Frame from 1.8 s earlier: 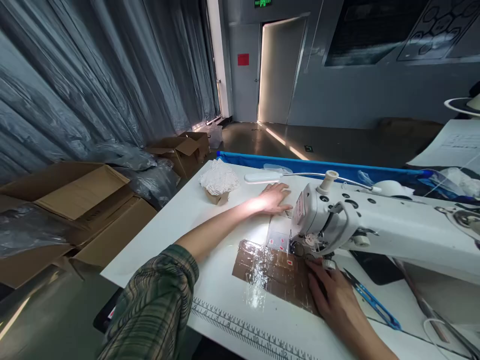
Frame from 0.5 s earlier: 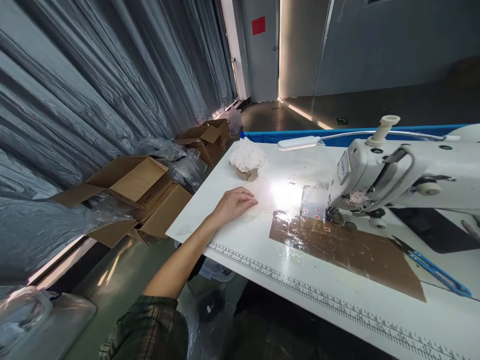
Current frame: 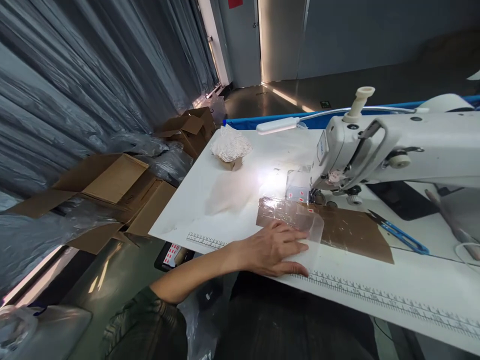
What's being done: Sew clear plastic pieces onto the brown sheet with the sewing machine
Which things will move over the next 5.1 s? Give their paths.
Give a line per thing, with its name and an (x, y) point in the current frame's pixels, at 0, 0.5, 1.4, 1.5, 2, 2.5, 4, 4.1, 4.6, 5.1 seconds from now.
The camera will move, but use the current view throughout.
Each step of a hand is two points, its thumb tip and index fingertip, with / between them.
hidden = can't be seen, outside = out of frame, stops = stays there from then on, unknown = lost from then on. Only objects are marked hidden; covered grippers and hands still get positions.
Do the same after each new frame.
translucent plastic piece: (299, 236) (297, 229) (289, 215) (290, 215) (297, 218) (294, 218) (293, 216) (293, 216) (294, 212) (294, 208)
left hand: (305, 278)/(309, 253) (307, 224)/(301, 224) (302, 177)/(302, 178) (301, 173)/(302, 175) (313, 231)/(309, 207) (303, 217)/(311, 210) (302, 217)/(302, 220) (302, 217)/(302, 220) (301, 217)/(301, 220) (302, 210)/(303, 206)

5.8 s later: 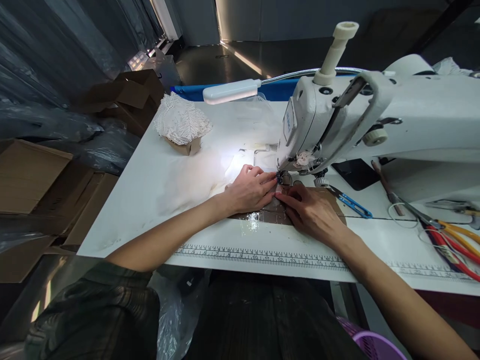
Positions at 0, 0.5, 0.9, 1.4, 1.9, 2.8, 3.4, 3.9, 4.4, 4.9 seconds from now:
translucent plastic piece: (263, 190) (265, 186) (265, 186) (263, 185) (264, 185) (263, 185) (263, 177) (263, 173) (263, 169) (264, 165)
left hand: (275, 196)/(277, 186) (274, 194)/(276, 183) (274, 193)/(278, 184) (275, 195)/(278, 184) (271, 201)/(275, 202) (271, 204)/(271, 207) (269, 206)/(268, 207) (270, 205)/(273, 200) (274, 203)/(275, 192) (273, 201)/(276, 185)
right hand: (289, 207)/(278, 198) (287, 206)/(276, 197) (287, 206)/(276, 197) (289, 205)/(276, 197) (291, 203)/(277, 194) (289, 204)/(277, 196) (289, 204)/(277, 195) (289, 203)/(278, 190) (287, 199)/(279, 189) (299, 186)/(291, 191)

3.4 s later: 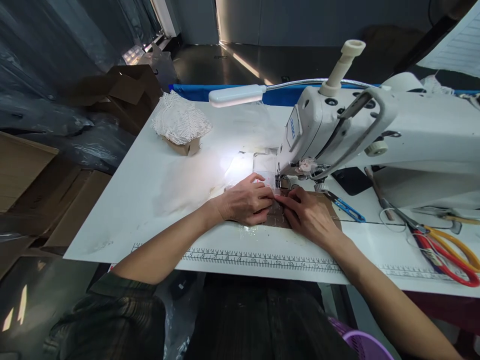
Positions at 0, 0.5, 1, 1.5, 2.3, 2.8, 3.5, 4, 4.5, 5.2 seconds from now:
translucent plastic piece: (263, 180) (262, 176) (262, 172) (263, 168) (261, 166) (259, 162) (258, 148) hidden hidden hidden
translucent plastic piece: hidden hidden hidden hidden hidden hidden hidden hidden (190, 196) (253, 207)
left hand: (268, 209)/(267, 210) (270, 208)/(272, 202) (273, 206)/(274, 195) (272, 204)/(274, 188) (272, 204)/(274, 179) (267, 189)/(266, 175) (258, 157)/(267, 151) (211, 155)/(215, 151) (198, 192)/(197, 195) (244, 194)/(245, 192)
right hand: (287, 207)/(275, 198) (287, 207)/(277, 193) (286, 203)/(278, 192) (298, 190)/(289, 194) (303, 196)/(299, 197) (303, 196)/(298, 194) (302, 203)/(291, 199) (296, 213)/(287, 207) stops

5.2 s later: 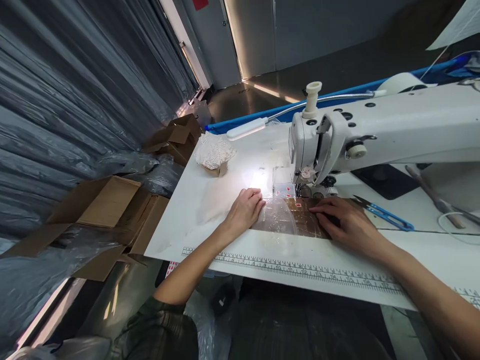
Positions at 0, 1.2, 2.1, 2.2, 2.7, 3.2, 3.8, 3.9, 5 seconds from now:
translucent plastic piece: (275, 215) (290, 214) (282, 216) (285, 215) (275, 207) (281, 211) stops
left hand: (265, 203)/(266, 202) (277, 199)/(281, 198) (286, 208)/(285, 208) (285, 202)/(283, 204) (287, 187)/(285, 184) (287, 205)/(281, 211) (289, 218)/(290, 219) stops
right hand: (318, 217)/(309, 214) (315, 208)/(308, 200) (291, 214)/(292, 222) (291, 214)/(292, 225) (298, 212)/(292, 204) (314, 208)/(299, 203) (312, 213)/(296, 204) (309, 210)/(295, 200) (314, 217)/(296, 212)

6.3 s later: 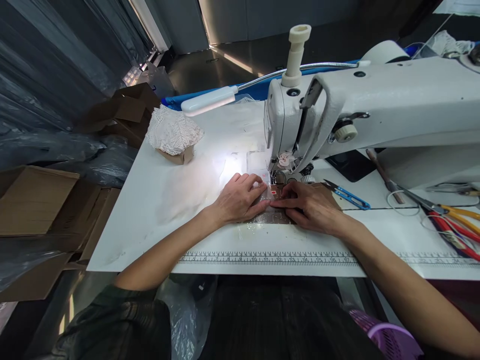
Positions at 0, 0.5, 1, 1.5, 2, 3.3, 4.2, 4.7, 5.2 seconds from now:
translucent plastic piece: (257, 192) (259, 185) (259, 186) (259, 186) (258, 183) (257, 177) (257, 169) (256, 165) (254, 164)
left hand: (270, 204)/(266, 189) (269, 197)/(270, 183) (267, 196)/(272, 181) (267, 196)/(272, 181) (268, 197)/(268, 185) (263, 209)/(269, 202) (266, 202)/(271, 188) (268, 203)/(269, 183) (267, 198)/(271, 178)
right hand: (287, 209)/(270, 208) (287, 203)/(271, 199) (287, 203)/(271, 199) (287, 203)/(270, 199) (287, 205)/(270, 198) (285, 201)/(272, 191) (283, 197)/(275, 187) (292, 180)/(293, 186) (300, 196)/(297, 184)

